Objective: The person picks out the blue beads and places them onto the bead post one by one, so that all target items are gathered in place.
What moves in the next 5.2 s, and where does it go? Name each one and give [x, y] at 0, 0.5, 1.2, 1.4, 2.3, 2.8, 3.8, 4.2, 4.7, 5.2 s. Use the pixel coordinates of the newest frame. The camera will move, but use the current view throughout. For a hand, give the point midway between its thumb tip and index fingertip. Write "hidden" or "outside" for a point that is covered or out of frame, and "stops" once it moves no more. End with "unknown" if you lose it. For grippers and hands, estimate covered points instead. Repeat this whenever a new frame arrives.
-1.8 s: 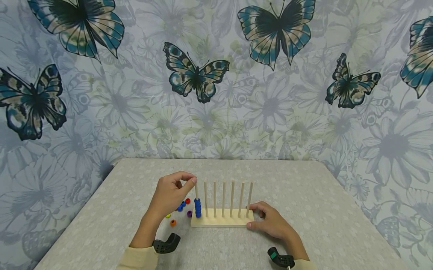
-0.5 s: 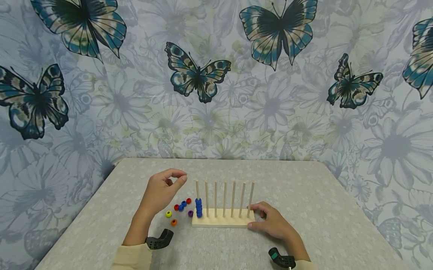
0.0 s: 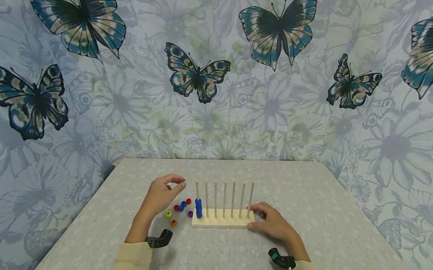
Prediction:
left hand: [181, 183] [180, 186] [177, 194] [177, 195] [176, 197] [175, 198] [176, 205] [176, 207] stops

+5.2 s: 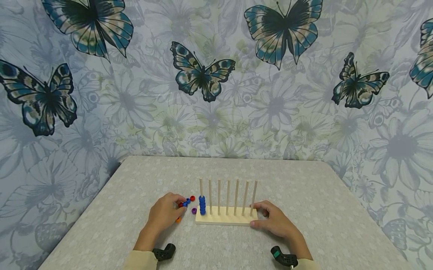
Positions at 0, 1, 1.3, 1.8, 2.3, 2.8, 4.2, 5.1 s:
blue bead: [185, 204] [186, 203] [186, 203] [185, 202] [185, 198] [185, 196] [182, 189] [182, 181]
left hand: [181, 205] [183, 203] [183, 202] [182, 201] [181, 198] [182, 196] [179, 190] [179, 182]

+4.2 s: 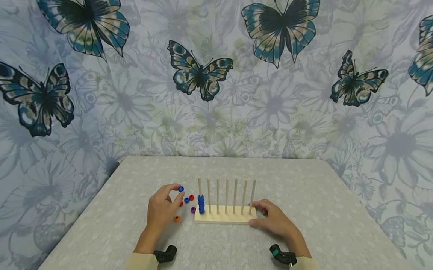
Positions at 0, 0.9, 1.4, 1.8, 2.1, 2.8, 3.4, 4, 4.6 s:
blue bead: [181, 189] [181, 181] [185, 177] [187, 176] [190, 175] [196, 174] [197, 175] stops
left hand: [177, 190] [177, 181] [181, 178] [183, 177] [186, 176] [192, 175] [194, 176] stops

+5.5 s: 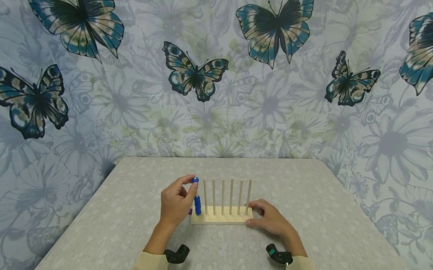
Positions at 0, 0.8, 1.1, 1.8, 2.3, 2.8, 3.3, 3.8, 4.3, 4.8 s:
blue bead: [196, 180] [195, 181] [196, 183] [197, 195] stops
left hand: [191, 180] [191, 181] [190, 182] [179, 181] [176, 183] [174, 185] [176, 188] [178, 192] [179, 195] [180, 198]

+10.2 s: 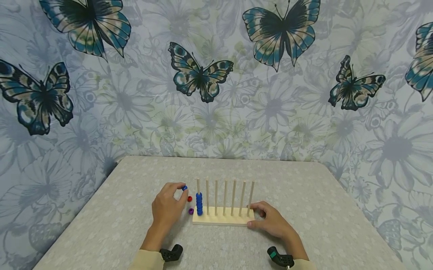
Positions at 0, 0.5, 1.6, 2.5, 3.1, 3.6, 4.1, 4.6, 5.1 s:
blue bead: [185, 188] [184, 184] [183, 175] [191, 174] [196, 176] [196, 177] [197, 179] [197, 180] hidden
left hand: [181, 188] [180, 183] [180, 175] [187, 173] [192, 175] [193, 177] [194, 178] [195, 180] unknown

